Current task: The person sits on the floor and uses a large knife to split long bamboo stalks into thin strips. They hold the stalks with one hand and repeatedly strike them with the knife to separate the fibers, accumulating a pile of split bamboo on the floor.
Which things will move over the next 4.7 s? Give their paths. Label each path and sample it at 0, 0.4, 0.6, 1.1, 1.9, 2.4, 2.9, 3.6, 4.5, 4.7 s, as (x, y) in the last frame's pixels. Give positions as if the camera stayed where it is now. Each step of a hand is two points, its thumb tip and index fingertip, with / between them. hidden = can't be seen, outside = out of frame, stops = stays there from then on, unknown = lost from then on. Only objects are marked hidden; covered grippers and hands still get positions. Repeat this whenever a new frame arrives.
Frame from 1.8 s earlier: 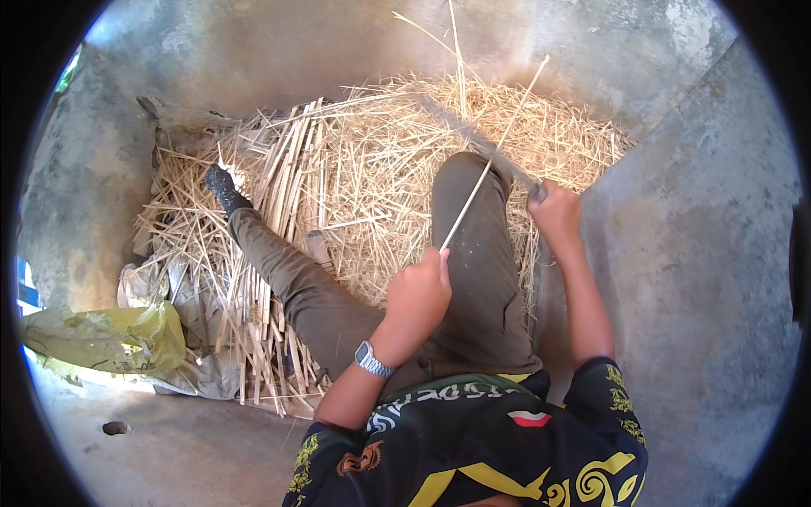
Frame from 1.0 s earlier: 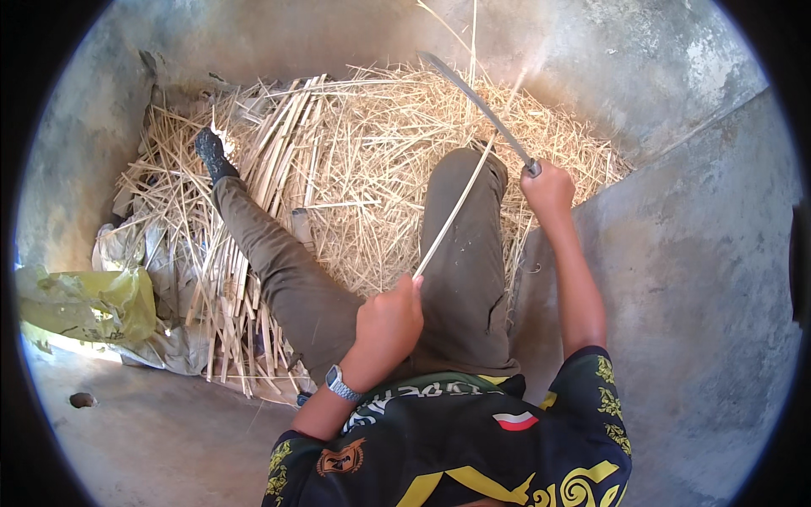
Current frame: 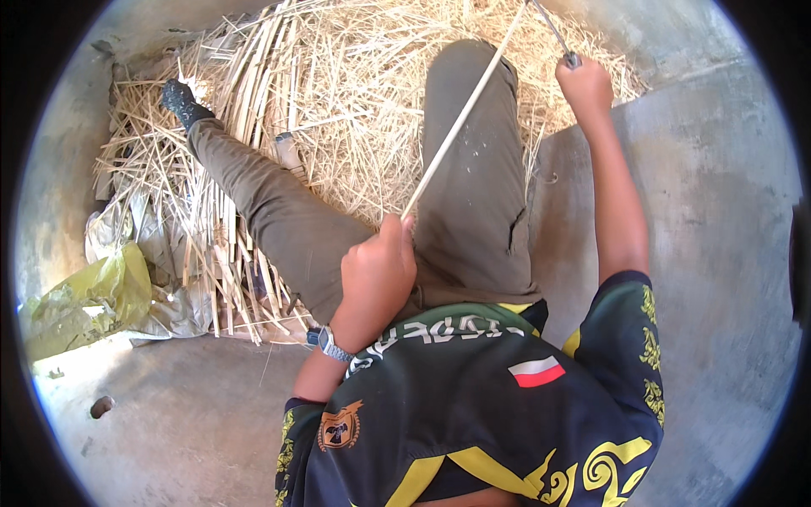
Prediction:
large machete knife: (553, 28) (563, 23) (503, 23) outside (623, 23) (609, 34) (602, 5) (452, 109) (491, 53) (487, 56)
long thin bamboo strip: (466, 110) (478, 112) (472, 101) (463, 92) (504, 110) (497, 133) (491, 105) (509, 62) (524, 82) (522, 57)
left hand: (409, 224)/(397, 241) (414, 232)/(400, 247) (406, 232)/(395, 249) (403, 232)/(391, 249) (408, 240)/(396, 256) (438, 213)/(421, 230) (408, 234)/(406, 258) (457, 168)/(448, 193) (456, 199)/(443, 221) (448, 183)/(436, 207)
right hand: (565, 62)/(571, 73) (570, 58)/(574, 70) (543, 56)/(551, 65) (564, 39)/(569, 51) (589, 38)/(591, 44) (568, 58)/(556, 74) (562, 39)/(567, 65) (533, 124)/(537, 120) (557, 96)/(562, 97) (552, 104)/(557, 104)

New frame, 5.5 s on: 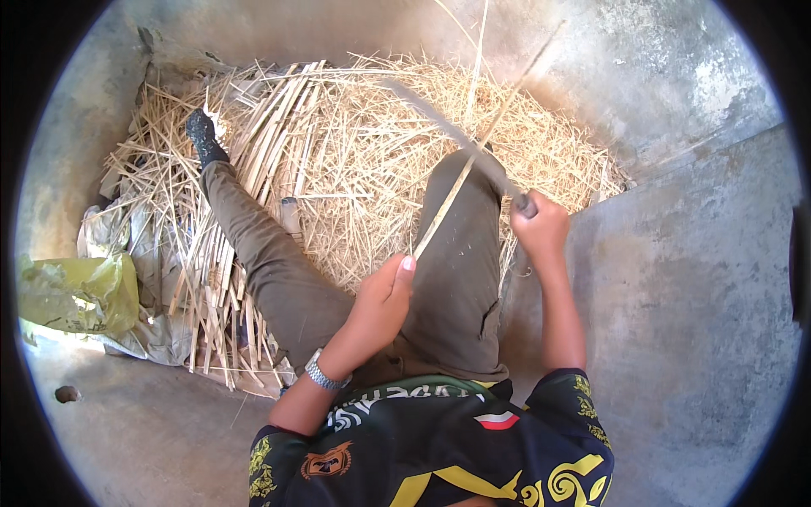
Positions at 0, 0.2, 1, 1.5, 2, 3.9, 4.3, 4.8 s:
large machete knife: (471, 150) (431, 195) (606, 82) (589, 78) (396, 75) (511, 80) (509, 97) (522, 88)
long thin bamboo strip: (478, 150) (486, 143) (529, 151) (486, 156) (346, 95) (270, 187) (252, 161) (321, 184)
left hand: (410, 261)/(407, 287) (423, 258)/(422, 283) (423, 300)/(413, 319) (388, 316)/(385, 345) (330, 291)/(332, 310) (331, 177)/(320, 165) (139, 274)/(108, 254) (209, 305)/(212, 309)
right hand: (521, 202)/(526, 208) (506, 206)/(509, 207) (603, 142)/(603, 150) (590, 129)/(590, 140) (490, 70)/(495, 76) (468, 79)/(469, 90) (475, 87)/(477, 94) (482, 83)/(478, 94)

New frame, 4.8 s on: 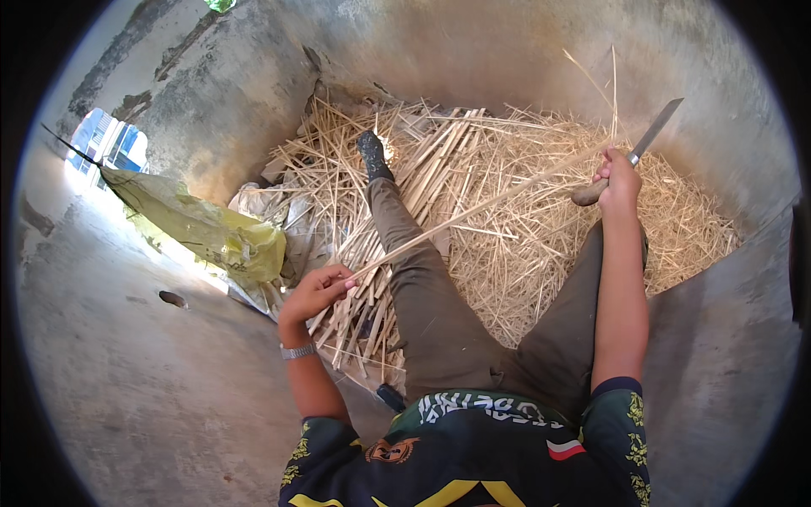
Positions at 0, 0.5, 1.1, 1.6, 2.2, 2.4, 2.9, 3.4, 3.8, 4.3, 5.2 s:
large machete knife: (641, 146) (475, 136) (467, 137) (473, 191) (470, 203) (463, 213) (525, 125) (483, 187) (561, 119) (609, 125) (626, 148)
long thin bamboo strip: (471, 210) (472, 117) (463, 129) (465, 149) (488, 162) (491, 150) (442, 133) (491, 136) (463, 158) (450, 160) (386, 102)
left hand: (353, 281)/(353, 287) (422, 224)/(416, 230) (421, 242)/(414, 255) (404, 275)/(401, 288) (408, 265)/(400, 280) (416, 262)/(409, 281) (381, 270)/(379, 287) (389, 262)/(384, 281) (353, 274)/(347, 289) (336, 275)/(329, 293) (346, 270)/(352, 287)
right hand: (608, 141)/(606, 151) (523, 178)/(531, 187) (522, 180)/(527, 187) (533, 195)/(546, 197) (528, 188)/(540, 199) (527, 184)/(539, 192) (551, 178)/(558, 182) (550, 171)/(560, 181) (568, 177)/(570, 184) (599, 150)/(604, 158) (596, 143)/(595, 153)

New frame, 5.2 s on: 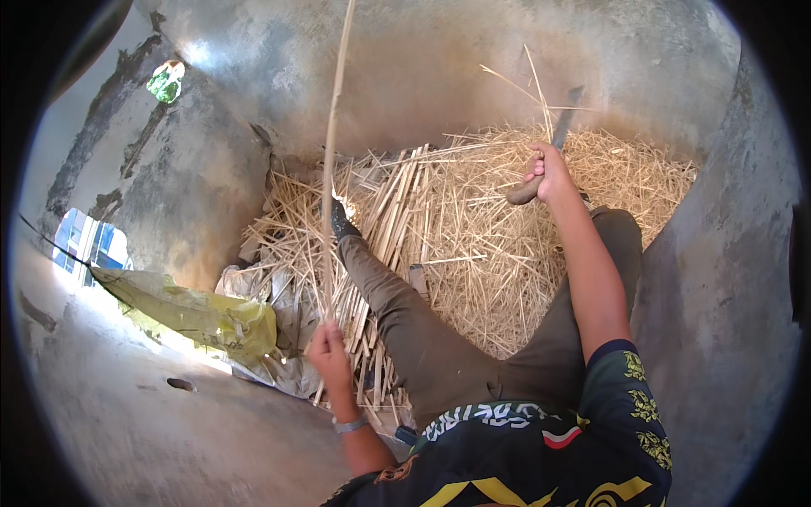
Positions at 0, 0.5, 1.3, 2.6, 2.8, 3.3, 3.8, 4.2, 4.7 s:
large machete knife: (559, 137) (497, 107) (517, 99) (489, 111) (479, 115) (481, 105) (509, 95) (495, 153) (500, 134)
long thin bamboo strip: (328, 165) (492, 149) (485, 175) (464, 188) (470, 171) (471, 176) (489, 178) (402, 182) (423, 167)
left hand: (331, 326)/(340, 340) (458, 302)/(451, 299) outside/(599, 497) outside/(622, 449) (542, 462)/(577, 409) (464, 300)/(435, 279) (464, 292)/(472, 289) (410, 252)/(425, 264) (435, 274)/(431, 283)
right hand: (530, 143)/(532, 152) (473, 147)/(484, 159) (487, 134)/(497, 143) (463, 149)/(472, 156) (458, 159)/(464, 166) (460, 150)/(473, 158) (489, 120)/(502, 143) (481, 162)/(494, 173) (514, 147)/(516, 154)

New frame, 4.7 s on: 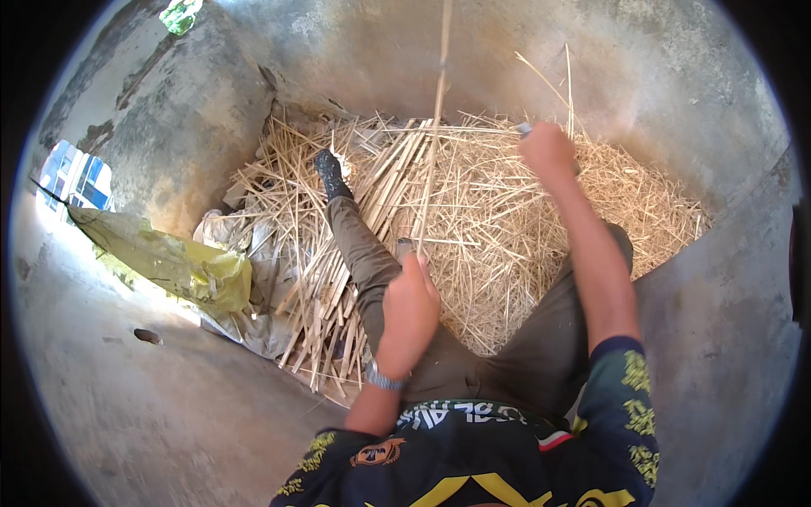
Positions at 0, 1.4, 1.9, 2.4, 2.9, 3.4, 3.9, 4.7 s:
large machete knife: (517, 128) (478, 179) (609, 131) (580, 147) (576, 143) stops
long thin bamboo strip: (433, 146) (465, 126) (513, 193) (523, 224) (524, 212) stops
left hand: (426, 262)/(419, 270) (448, 221)/(443, 232) (466, 217)/(470, 198) (473, 230)/(476, 203) stops
right hand: (528, 144)/(529, 151) (526, 170)/(537, 175) (579, 134)/(591, 145) (561, 138)/(574, 145) (561, 130)/(573, 142) (559, 135)/(574, 143) (566, 127)/(575, 143) (564, 125)/(571, 141)

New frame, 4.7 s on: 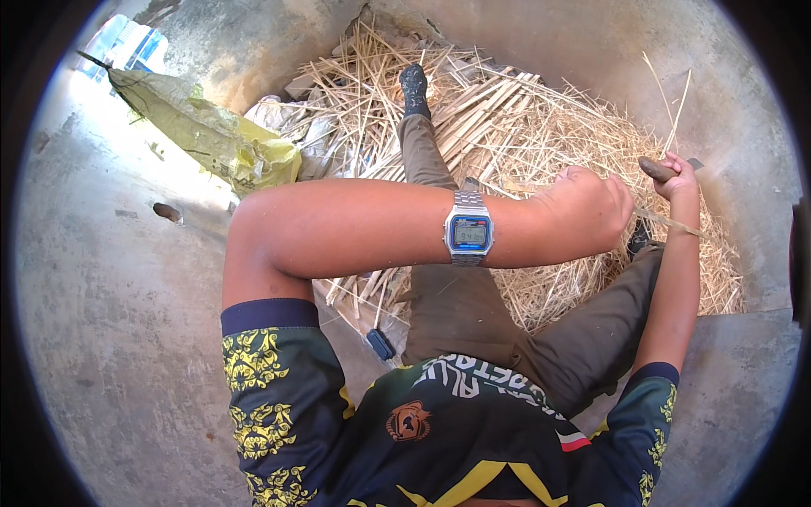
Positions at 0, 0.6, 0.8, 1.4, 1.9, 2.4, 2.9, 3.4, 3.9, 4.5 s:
large machete knife: (675, 169) (712, 142) (684, 133) (660, 100) (628, 112) (666, 118) (742, 164) (686, 157) (646, 114) (687, 102)
long thin bamboo strip: (640, 212) (566, 48) (593, 69) (639, 94) (649, 95) (656, 98) (695, 121) (621, 108) (629, 127) (632, 168)
left hand: (590, 205)/(609, 180) (549, 105)/(547, 127) (567, 146)/(569, 166) (595, 182)/(587, 212) (595, 180)/(585, 209) (601, 190)/(589, 219) (605, 192)/(594, 224) (588, 173)/(589, 190) (597, 185)/(594, 208) (608, 203)/(602, 225)
right hand: (674, 147)/(676, 165) (679, 140)/(677, 148) (673, 130)/(673, 144) (664, 132)/(667, 143) (665, 157)/(670, 161) (673, 152)/(677, 157) (718, 183)/(710, 195) (677, 151)/(677, 164) (653, 147)/(659, 158) (685, 155)/(683, 167)

